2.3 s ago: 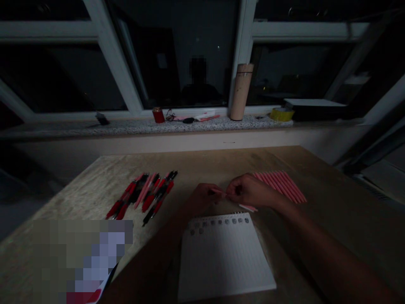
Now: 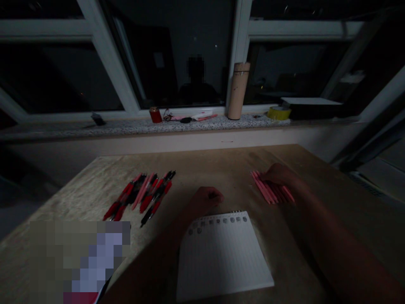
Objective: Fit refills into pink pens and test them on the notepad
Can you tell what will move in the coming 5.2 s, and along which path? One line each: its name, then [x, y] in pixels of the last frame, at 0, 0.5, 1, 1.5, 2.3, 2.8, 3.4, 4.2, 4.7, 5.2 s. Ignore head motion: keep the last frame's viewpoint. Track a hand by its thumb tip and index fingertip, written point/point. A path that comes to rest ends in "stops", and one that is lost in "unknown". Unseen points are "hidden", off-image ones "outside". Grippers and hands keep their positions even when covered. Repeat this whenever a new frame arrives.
pink pen (main barrel): [140, 192] [140, 192] [140, 192] [140, 192] [145, 185] [146, 183] [213, 182] [229, 195] stops
left hand: [222, 199]/[221, 202] [222, 199]/[221, 202] [220, 198]/[220, 200] [215, 204]/[215, 204] [146, 192]/[141, 196] [149, 195]/[143, 189] [201, 198]/[198, 200] [216, 199]/[216, 205] stops
right hand: [258, 178]/[269, 181] [252, 175]/[259, 178] unknown

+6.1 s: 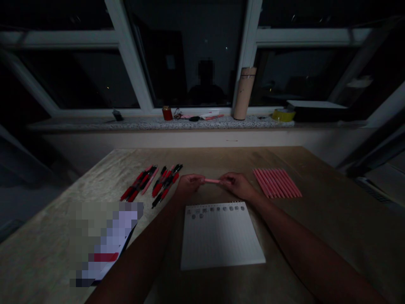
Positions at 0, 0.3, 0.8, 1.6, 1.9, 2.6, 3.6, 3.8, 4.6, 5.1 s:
left hand: [204, 179]/[204, 181] [206, 182]/[205, 183] [205, 180]/[202, 189] stops

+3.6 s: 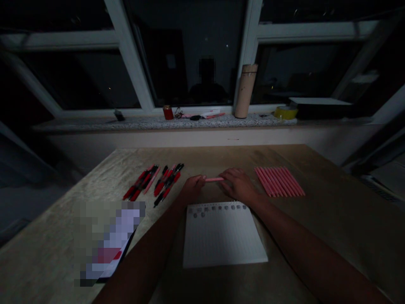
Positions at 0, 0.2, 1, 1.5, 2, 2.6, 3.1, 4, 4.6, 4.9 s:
pink pen (main barrel): [217, 179] [217, 180] [217, 180] [217, 180] [225, 177] [227, 178] stops
pink pen tip section: hidden hidden hidden hidden [206, 179] [201, 177] [199, 175] [197, 176] hidden hidden
left hand: [205, 177]/[202, 187] [205, 177]/[202, 187] [205, 177]/[202, 187] [205, 177]/[202, 187] [202, 176]/[198, 186] [197, 173]/[192, 183] [193, 172]/[189, 181] [200, 180]/[197, 185] [202, 178]/[202, 178] [200, 175]/[201, 174]
right hand: [221, 183]/[219, 178] [221, 183]/[221, 180] [222, 184]/[220, 178] [222, 183]/[222, 180] [226, 180]/[225, 179] [229, 181]/[229, 179] stops

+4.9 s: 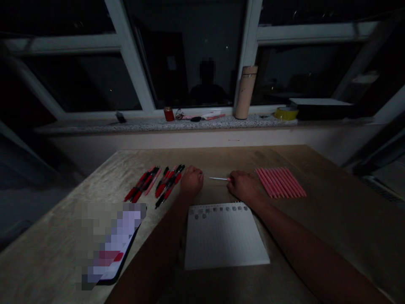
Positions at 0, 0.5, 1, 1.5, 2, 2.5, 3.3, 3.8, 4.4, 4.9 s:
pink pen (main barrel): [230, 180] [229, 180] [228, 179] [228, 179] [228, 180] [229, 178] [220, 181] [215, 182] [219, 181] [220, 178]
white pen refill: [218, 178] [217, 179] [217, 178] [217, 179] [216, 178] [211, 173] stops
left hand: [201, 176]/[201, 175] [199, 178]/[203, 175] [198, 177]/[201, 174] [199, 176]/[202, 174] [208, 180]/[209, 179] [199, 175]/[200, 173] [197, 174]/[197, 174] [201, 176]/[202, 175] [209, 181]/[209, 182] [209, 179]/[207, 179]
right hand: [230, 181]/[232, 180] [231, 182]/[231, 180] [230, 182]/[231, 180] [230, 183]/[231, 181] [229, 182]/[230, 181] [231, 181]/[232, 179] [222, 184]/[219, 181] [222, 184]/[218, 181] [224, 183]/[220, 181] [226, 181]/[220, 177]

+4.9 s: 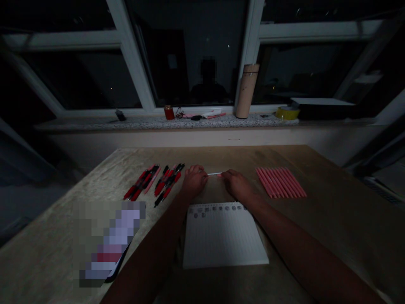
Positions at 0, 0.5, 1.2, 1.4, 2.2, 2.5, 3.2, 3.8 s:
left hand: [208, 178]/[207, 178] [209, 177]/[206, 178] [203, 174]/[203, 176] [195, 169]/[197, 171] [191, 165]/[194, 169] [192, 167]/[195, 170] [203, 176]/[204, 176] [205, 178]/[206, 180]
right hand: [226, 180]/[220, 176] [222, 182]/[221, 183] [225, 182]/[221, 181] [228, 176]/[225, 174] [235, 167]/[233, 172] [233, 168]/[232, 171] [226, 176]/[223, 175] [216, 185]/[213, 181]

